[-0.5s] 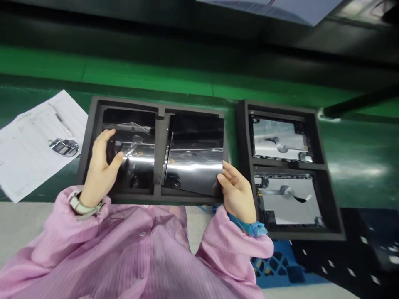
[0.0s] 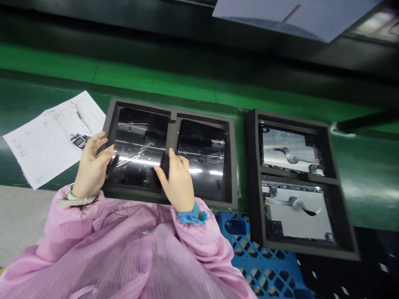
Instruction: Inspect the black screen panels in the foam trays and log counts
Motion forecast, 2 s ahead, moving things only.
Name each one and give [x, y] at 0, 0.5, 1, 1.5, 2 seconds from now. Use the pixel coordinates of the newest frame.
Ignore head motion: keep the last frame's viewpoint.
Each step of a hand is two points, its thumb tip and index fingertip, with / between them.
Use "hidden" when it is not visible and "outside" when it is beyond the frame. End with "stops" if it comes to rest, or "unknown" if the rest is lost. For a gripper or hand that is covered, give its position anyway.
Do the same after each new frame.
black screen panel with film: [138, 149] [140, 149] [66, 121] [98, 71] [151, 108]
black screen panel: hidden hidden [152, 152] [140, 173] [137, 179]
left hand: [116, 151]/[105, 134] [122, 146]/[122, 138] [57, 133]/[49, 116] [87, 98]/[89, 74] [131, 105]/[131, 108]
right hand: [159, 166]/[171, 149] [152, 164]/[166, 146] [169, 161]/[169, 150] [154, 160]/[159, 147] [151, 164]/[144, 153]

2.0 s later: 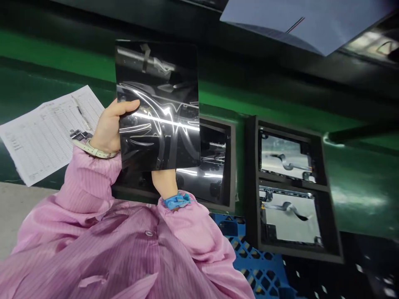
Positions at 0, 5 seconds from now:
black screen panel with film: [158, 106] [187, 112]
left hand: [138, 102]/[138, 105] [161, 124]/[154, 120]
right hand: [152, 164]/[145, 152] [237, 157]/[220, 137]

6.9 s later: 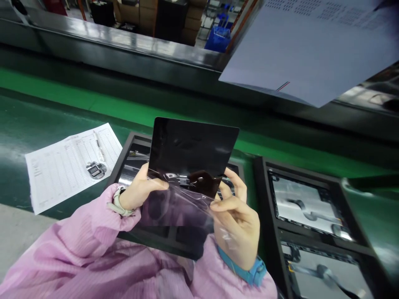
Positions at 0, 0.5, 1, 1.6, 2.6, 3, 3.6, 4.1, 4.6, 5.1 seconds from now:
black screen panel with film: [215, 207] [215, 207] [215, 207] [215, 207] [215, 207] [217, 157] [207, 114] [165, 120] stops
black screen panel with film: [187, 166] [193, 169] [190, 171] [141, 193] [144, 186] [160, 145] [161, 104] [121, 105] stops
black screen panel with silver back: [305, 203] [305, 203] [305, 203] [305, 203] [305, 203] [305, 203] [305, 203] [305, 203] [251, 199] [177, 200]
black foam tray: [175, 198] [175, 198] [175, 198] [175, 198] [181, 196] [189, 151] [184, 111] [142, 113] stops
black foam tray: [315, 237] [315, 237] [315, 237] [315, 237] [315, 237] [315, 237] [315, 237] [331, 247] [286, 242] [210, 214]
metal tally counter: [96, 170] [96, 170] [96, 170] [96, 170] [91, 166] [89, 164] [88, 165] [86, 164] [98, 160] [106, 164]
left hand: [168, 185]/[161, 171] [171, 187]/[163, 175] [174, 189]/[161, 186] [139, 172]/[135, 161] [114, 166]/[111, 149] [94, 169]/[84, 155] [94, 170]/[87, 159] [93, 169]/[72, 153] [104, 165]/[94, 150] [109, 169]/[104, 157]
right hand: [210, 201]/[211, 213] [209, 207]/[213, 216] [208, 210]/[211, 217] [162, 196]/[174, 169] [151, 235]/[158, 225] [172, 180]/[177, 177] [172, 129]/[176, 126] [250, 181]/[270, 173] [212, 211]/[218, 216] [163, 253]/[168, 257]

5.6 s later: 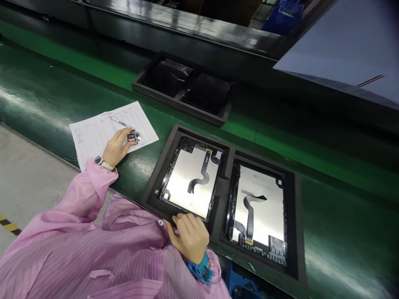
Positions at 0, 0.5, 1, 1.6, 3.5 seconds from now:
black screen panel with silver back: [192, 176] [192, 176] [194, 172] [202, 175] [234, 168]
metal tally counter: [133, 137] [115, 137] [116, 133] stops
left hand: [134, 141]/[132, 130] [119, 142]/[106, 123] [172, 180]/[178, 168] [182, 115]/[189, 131] [189, 177]/[188, 173]
right hand: [167, 217]/[172, 221] [201, 202]/[205, 195] [208, 183]/[217, 178] [256, 175]/[251, 182] [213, 168]/[260, 137]

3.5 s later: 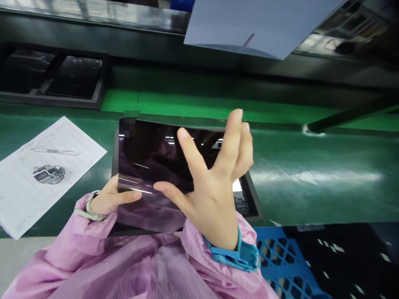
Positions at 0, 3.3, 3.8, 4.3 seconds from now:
black screen panel with silver back: [171, 170] [188, 180] [202, 183] [158, 179]
right hand: [154, 179]/[175, 135] [253, 166]/[250, 157] [283, 165]/[241, 163] [254, 164]/[252, 158]

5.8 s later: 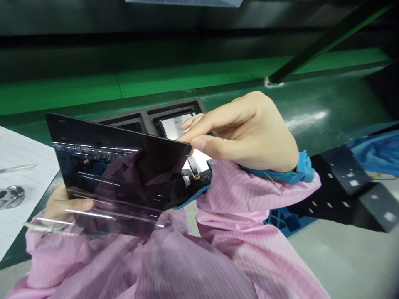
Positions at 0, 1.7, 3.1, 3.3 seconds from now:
black screen panel with silver back: [115, 176] [115, 165] [107, 143] [105, 144]
left hand: [98, 201]/[97, 184] [104, 195]/[100, 182] [109, 181]/[99, 153] [108, 181]/[101, 152]
right hand: [183, 146]/[179, 151] [181, 123]/[172, 127] [166, 171]/[146, 173] [162, 171]/[144, 172]

